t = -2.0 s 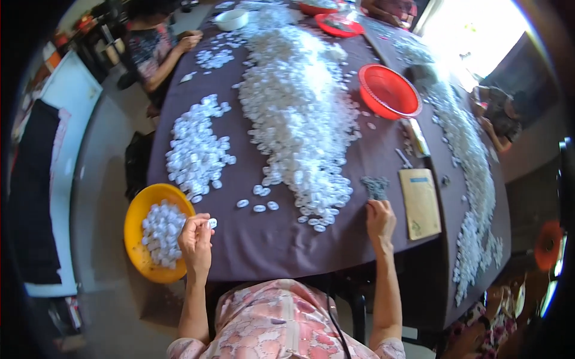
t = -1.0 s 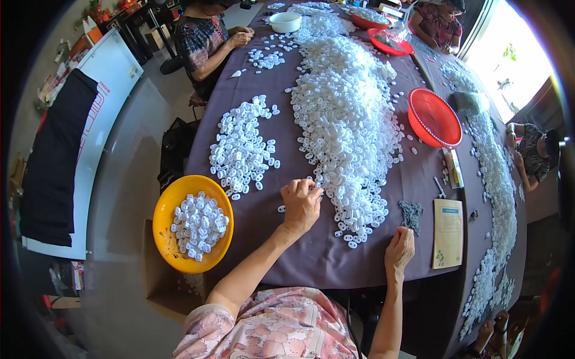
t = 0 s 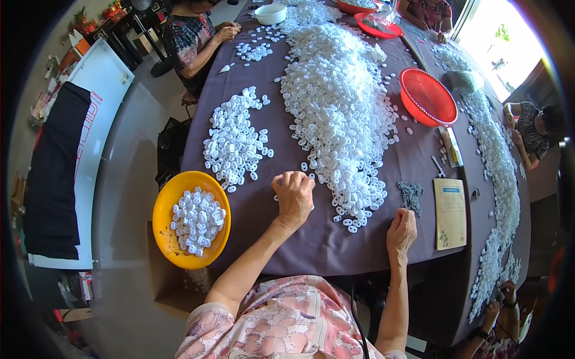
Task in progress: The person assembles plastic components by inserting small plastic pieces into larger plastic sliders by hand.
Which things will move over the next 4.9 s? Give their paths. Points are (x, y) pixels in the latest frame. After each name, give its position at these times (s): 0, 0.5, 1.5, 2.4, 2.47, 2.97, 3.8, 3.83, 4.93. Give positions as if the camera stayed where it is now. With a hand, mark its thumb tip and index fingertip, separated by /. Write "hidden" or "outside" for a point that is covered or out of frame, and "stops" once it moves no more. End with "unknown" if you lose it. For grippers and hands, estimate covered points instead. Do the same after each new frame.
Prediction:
white oval two-hole plastic slider: (309, 206) (309, 206) (309, 206) (309, 206) (309, 206) (309, 206) (309, 206) (309, 206) (322, 218)
left hand: (312, 184)/(312, 184) (315, 223)/(317, 229) (318, 231)/(320, 231) (318, 232)/(319, 232) (318, 232)/(319, 232) (320, 233)/(321, 235) (319, 232)/(320, 233) (319, 232)/(320, 233) (309, 221)/(311, 222)
right hand: (400, 212)/(400, 214) (345, 232)/(346, 230) (325, 236)/(328, 231) (326, 236)/(328, 232) (326, 236)/(328, 232) (325, 237)/(327, 234) (325, 236)/(324, 235) (325, 236)/(325, 234) (325, 218)/(323, 213)

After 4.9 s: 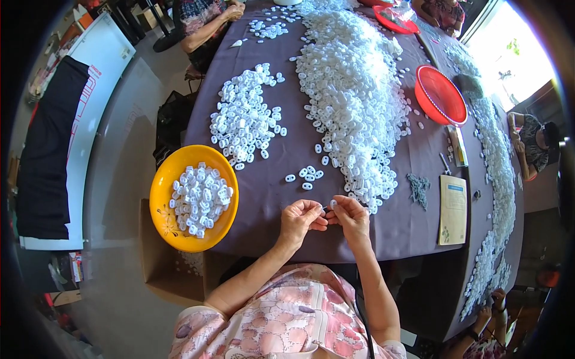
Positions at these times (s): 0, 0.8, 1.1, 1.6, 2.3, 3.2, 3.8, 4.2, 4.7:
white oval two-hole plastic slider: (333, 204) (327, 208) (330, 208) (332, 209) (331, 215) (331, 218) stops
left hand: (319, 205)/(321, 207) (322, 206)/(323, 209) (325, 209)/(326, 211) (327, 209)/(330, 211) (329, 217)/(331, 213) (329, 223)/(332, 213) stops
right hand: (335, 203)/(333, 199) (330, 210)/(329, 202) (332, 210)/(332, 202) (333, 214)/(334, 204) (332, 223)/(333, 207) (334, 225)/(334, 211) (335, 224)/(333, 211) stops

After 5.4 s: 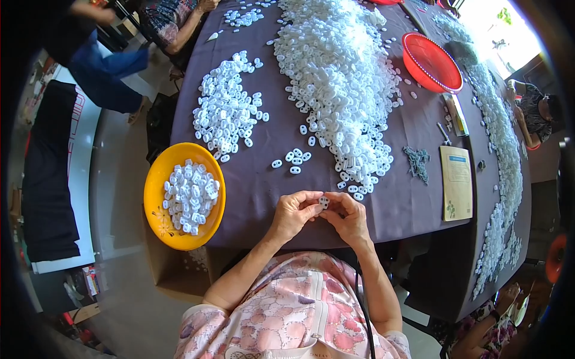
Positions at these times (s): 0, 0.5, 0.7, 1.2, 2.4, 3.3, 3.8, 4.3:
white oval two-hole plastic slider: (323, 202) (323, 202) (323, 202) (322, 203) (321, 201) (322, 199) (315, 196) (306, 193)
left hand: (321, 205)/(322, 195) (320, 206)/(322, 195) (319, 206)/(321, 196) (317, 207)/(319, 199) (316, 203)/(319, 196) (317, 201)/(320, 195) (311, 192)/(314, 191) (296, 190)/(299, 187)
right hand: (324, 212)/(325, 196) (324, 211)/(324, 196) (324, 211)/(323, 196) (325, 210)/(322, 197) (326, 206)/(322, 196) (326, 204)/(324, 194) (361, 203)/(360, 201) (416, 186)/(416, 182)

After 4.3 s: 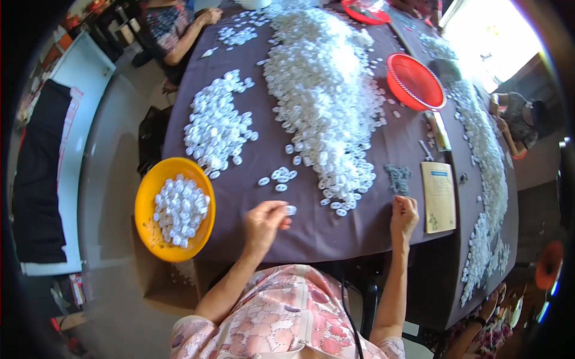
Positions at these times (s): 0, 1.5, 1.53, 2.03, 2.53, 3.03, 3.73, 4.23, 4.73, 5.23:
small white plastic insert: hidden hidden hidden (324, 202) (310, 202) (307, 214) (308, 215) (310, 222) (300, 215) (288, 208)
left hand: (280, 207)/(283, 204) (279, 202)/(278, 199) (284, 200)/(284, 198) (323, 205)/(323, 201) (310, 203)/(310, 202) (305, 211)/(307, 209) (307, 213)/(309, 211) (309, 216)/(310, 216) (307, 216)/(309, 211) (286, 208)/(287, 204)
right hand: (397, 200)/(397, 197) (394, 201)/(396, 204) (393, 202)/(395, 206) (391, 202)/(393, 204) (356, 216)/(354, 212) (314, 218)/(314, 213) (314, 219)/(314, 214) (316, 221)/(318, 217) (314, 218)/(318, 208) (297, 178)/(294, 171)

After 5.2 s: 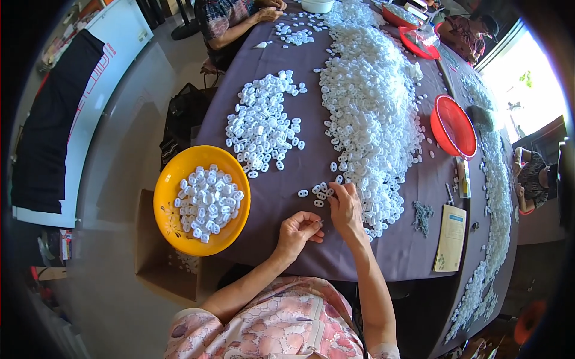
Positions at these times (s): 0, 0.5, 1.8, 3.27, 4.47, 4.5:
white oval two-hole plastic slider: (330, 192) (341, 224) (333, 226) (333, 230) stops
left hand: (318, 222)/(319, 219) (327, 227)/(329, 226) (328, 224)/(329, 220) (329, 229)/(334, 223) (330, 235)/(335, 227) (331, 234)/(335, 226)
right hand: (334, 196)/(333, 188) (341, 226)/(341, 220) (335, 229)/(336, 220) (331, 237)/(334, 224) stops

